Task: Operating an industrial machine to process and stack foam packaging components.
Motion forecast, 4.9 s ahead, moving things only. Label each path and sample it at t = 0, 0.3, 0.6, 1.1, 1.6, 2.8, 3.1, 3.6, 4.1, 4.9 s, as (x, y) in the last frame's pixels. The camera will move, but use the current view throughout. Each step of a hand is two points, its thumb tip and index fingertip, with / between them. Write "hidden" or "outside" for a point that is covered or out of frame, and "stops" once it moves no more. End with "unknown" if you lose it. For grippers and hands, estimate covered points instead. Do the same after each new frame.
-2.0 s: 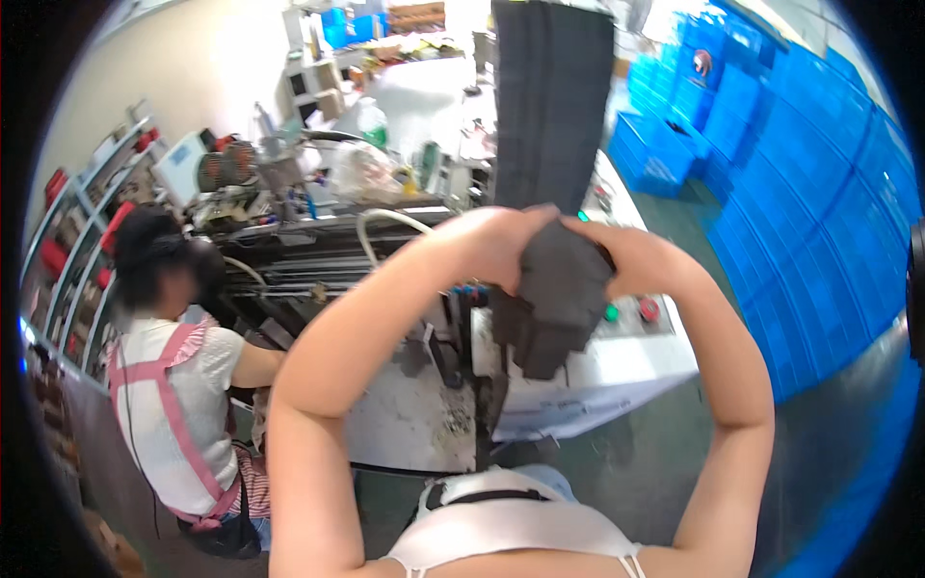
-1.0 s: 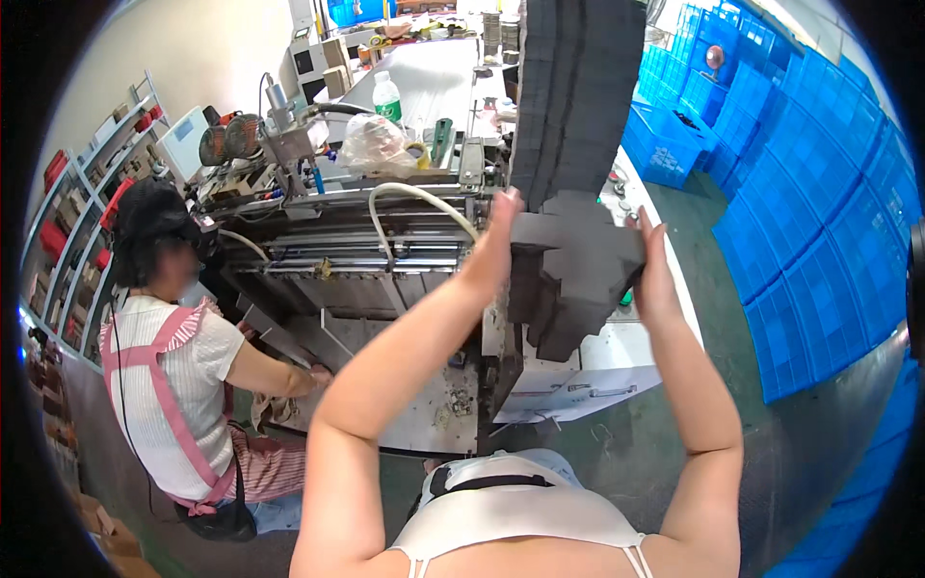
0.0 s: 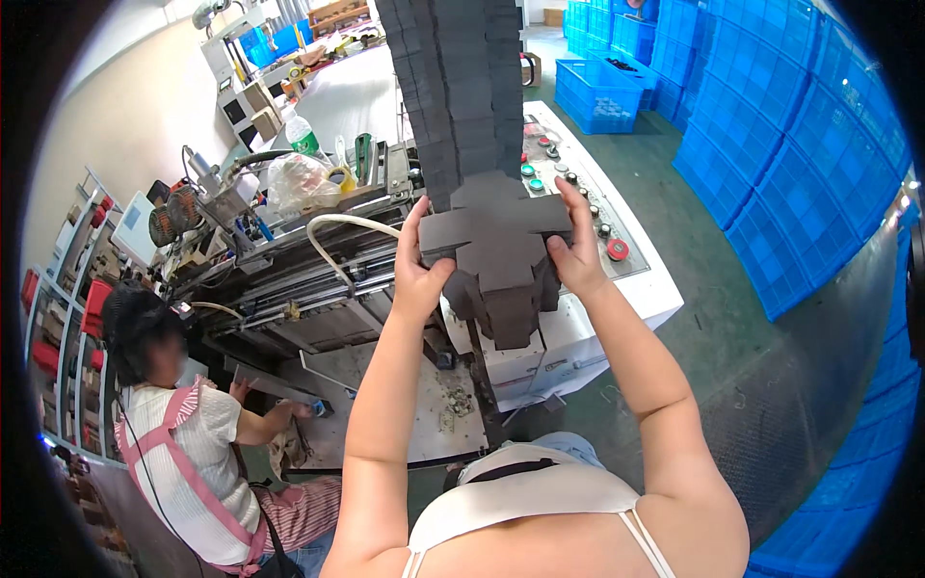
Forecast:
stack of black die-cut sheets: (494, 231) (495, 229) (492, 224) (496, 226) (502, 226) (522, 170) (510, 228) (505, 218) (506, 215) (492, 189)
left hand: (456, 261)/(422, 200) (455, 256)/(417, 197) (380, 251)/(389, 182) (380, 239)/(410, 177) (417, 210)/(445, 269) (484, 205)/(432, 147) (477, 262)/(423, 191) (481, 256)/(414, 189) (489, 235)/(438, 144) (501, 215)/(443, 144)
right hand: (548, 240)/(561, 178) (545, 235)/(560, 178) (601, 234)/(579, 149) (604, 202)/(561, 156) (565, 214)/(562, 235) (582, 212)/(583, 159) (554, 255)/(576, 172) (539, 259)/(566, 172) (530, 261)/(562, 176) (500, 243)/(521, 135)

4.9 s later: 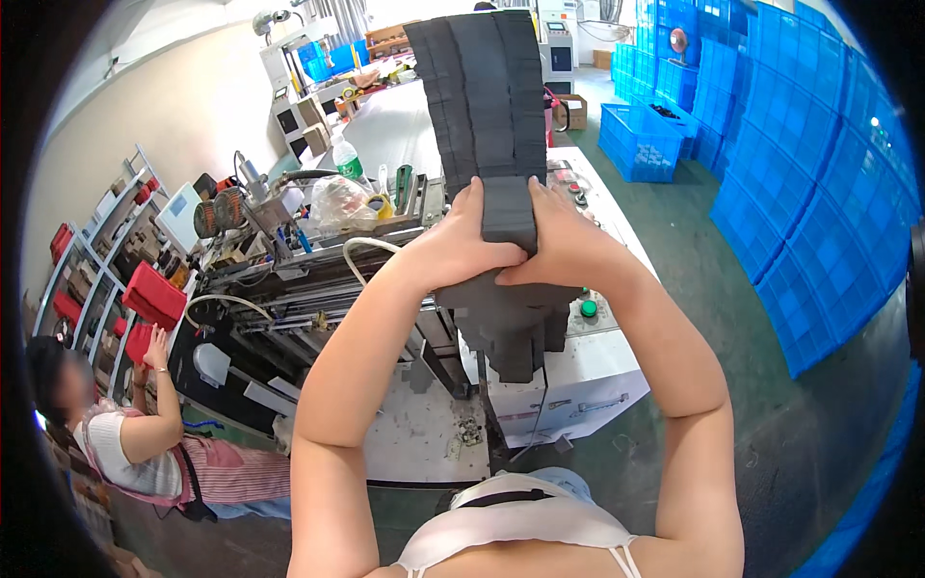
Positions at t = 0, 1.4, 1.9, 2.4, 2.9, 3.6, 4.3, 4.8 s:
single black die-cut sheet: hidden hidden (582, 170) (520, 303) hidden hidden hidden hidden
left hand: (512, 256)/(469, 185) (528, 263)/(477, 187) (529, 260)/(479, 185) (532, 239)/(486, 182) (514, 285)/(477, 184) (505, 267)/(475, 186) (510, 263)/(472, 186) (509, 256)/(467, 185)
right hand: (511, 282)/(541, 182) (549, 230)/(550, 228) (645, 122)/(645, 121) (555, 258)/(563, 252) (532, 248)/(560, 211) (526, 271)/(548, 178) (520, 278)/(542, 181) (543, 286)/(550, 184)

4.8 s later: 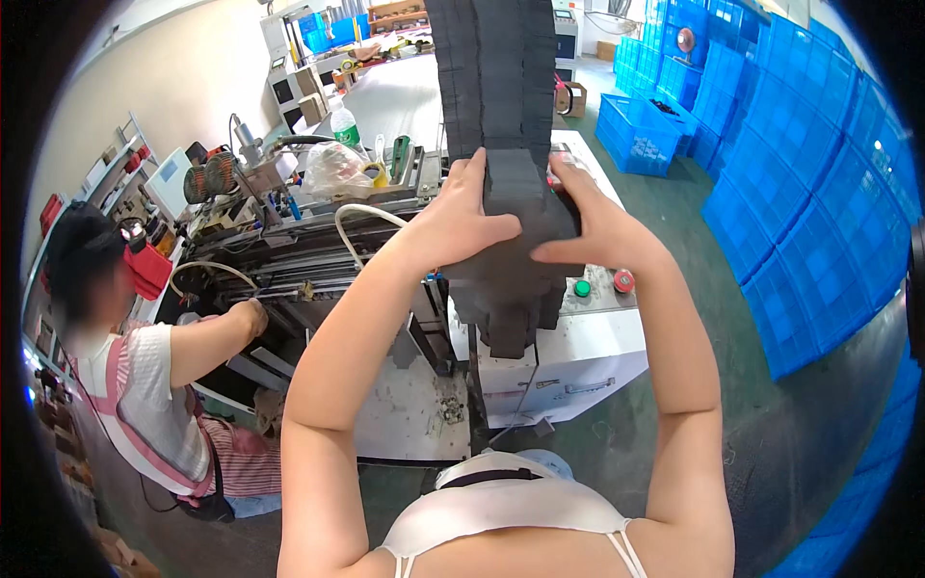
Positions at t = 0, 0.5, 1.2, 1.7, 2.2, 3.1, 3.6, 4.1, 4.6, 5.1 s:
stack of black die-cut sheets: (523, 217) (532, 227) (524, 241) (527, 235) (523, 236) (528, 240) (477, 369) (397, 405) (409, 352) (408, 350)
left hand: (511, 227)/(471, 154) (513, 229)/(479, 153) (495, 272)/(450, 199) (499, 264)/(449, 201) (461, 246)/(450, 200) (503, 276)/(454, 206) (434, 410)/(366, 322) (382, 411)/(370, 402) (395, 350)/(392, 351) (395, 348)/(394, 348)
right hand: (543, 260)/(555, 160) (547, 268)/(577, 195) (560, 273)/(584, 201) (558, 270)/(586, 200) (558, 272)/(583, 204) (553, 279)/(586, 204) (566, 333)/(567, 291) (406, 409)/(425, 388) (416, 351)/(429, 349) (414, 348)/(425, 346)

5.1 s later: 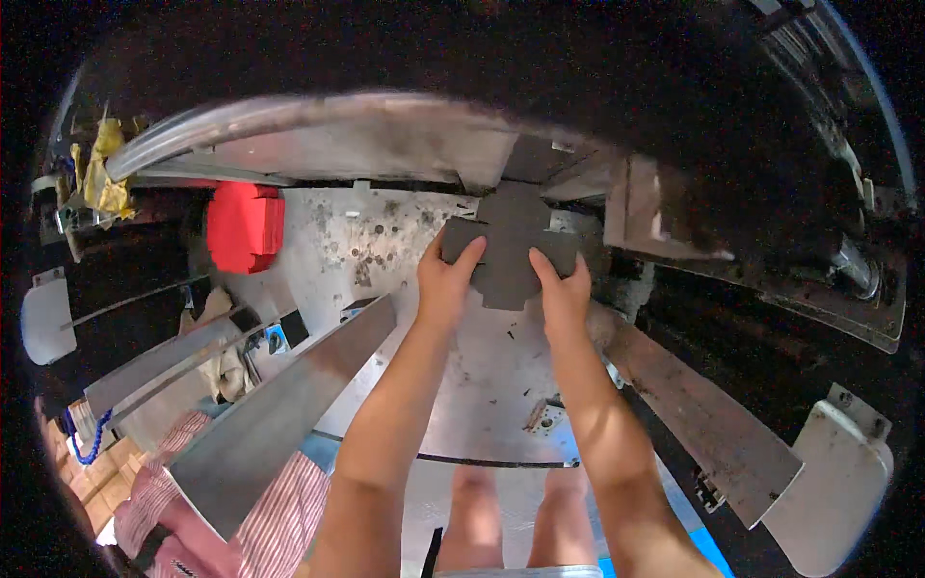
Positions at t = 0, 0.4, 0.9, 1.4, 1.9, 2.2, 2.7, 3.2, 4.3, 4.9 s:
left hand: (480, 241)/(467, 228) (451, 219)/(446, 221) (454, 195)/(459, 222) (433, 245)/(465, 247) (495, 248)/(483, 244) (499, 257)/(481, 245) (458, 243)/(440, 228) (451, 225)/(460, 228) (505, 233)/(504, 239) (493, 227)/(498, 241)
right hand: (532, 252)/(549, 239) (546, 251)/(567, 238) (542, 241)/(554, 234) (589, 269)/(565, 265) (579, 248)/(545, 247) (586, 255)/(554, 259) (550, 259)/(576, 242) (546, 248)/(565, 233) (535, 240)/(529, 233) (535, 233)/(526, 230)

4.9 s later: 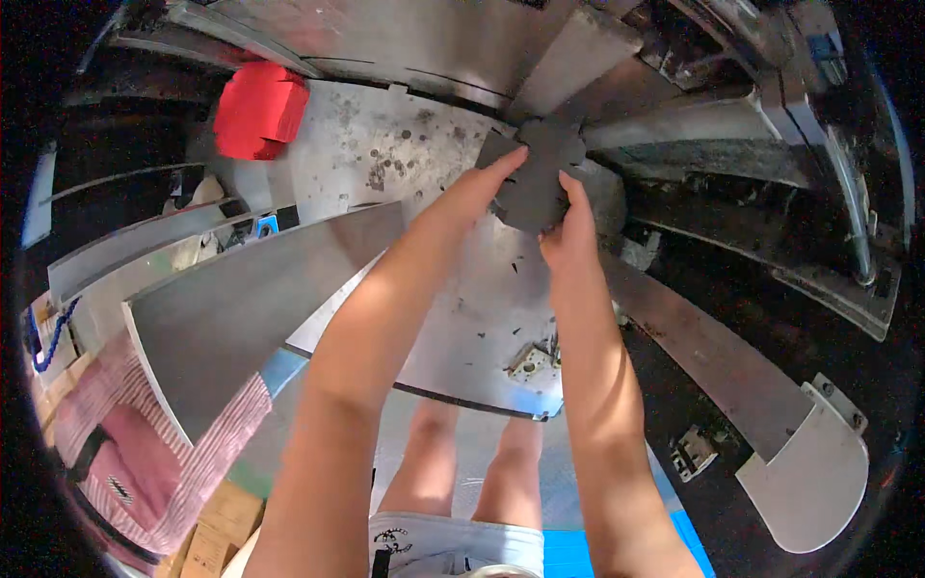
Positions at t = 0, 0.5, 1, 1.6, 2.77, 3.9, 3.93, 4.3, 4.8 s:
stack of black die-cut sheets: (538, 173) (531, 171) (514, 173) (523, 168) hidden hidden hidden hidden hidden
left hand: (526, 156)/(521, 174) (526, 175)/(517, 177) (452, 294)/(458, 302) (507, 222)/(470, 205) unknown
right hand: (563, 173)/(551, 170) (542, 183)/(544, 179) (514, 367)/(513, 344) (567, 497)/(570, 486) unknown

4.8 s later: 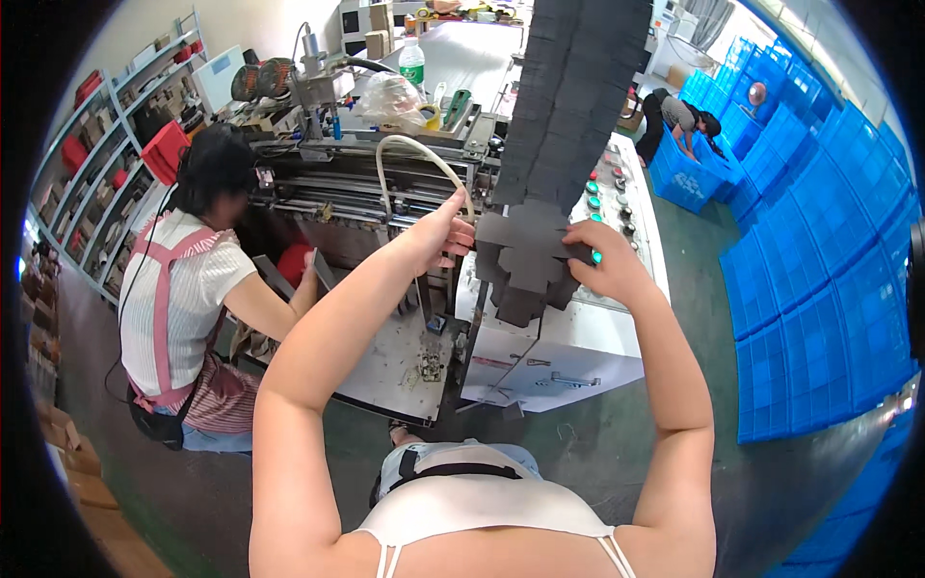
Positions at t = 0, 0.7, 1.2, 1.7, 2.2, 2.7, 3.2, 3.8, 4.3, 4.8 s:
stack of black die-cut sheets: (526, 257) (534, 248) (565, 252) (536, 236) (528, 236) (529, 241) (540, 238) (539, 223) (550, 240) (541, 238)
left hand: (461, 188)/(476, 236) (519, 196)/(514, 226) (551, 239)/(531, 229) (500, 250)/(490, 191) (504, 261)/(482, 179) (493, 249)/(481, 165) (523, 262)/(509, 174) (531, 257)/(526, 187) (540, 260)/(529, 188) (509, 249)/(497, 168)
right hand: (575, 266)/(572, 239) (574, 250)/(568, 253) (598, 268)/(588, 261) (556, 273)/(596, 221) (540, 277)/(595, 217) (540, 282)/(594, 218) (552, 279)/(599, 198) (537, 263)/(565, 186) (561, 288)/(592, 222) (553, 283)/(595, 227)

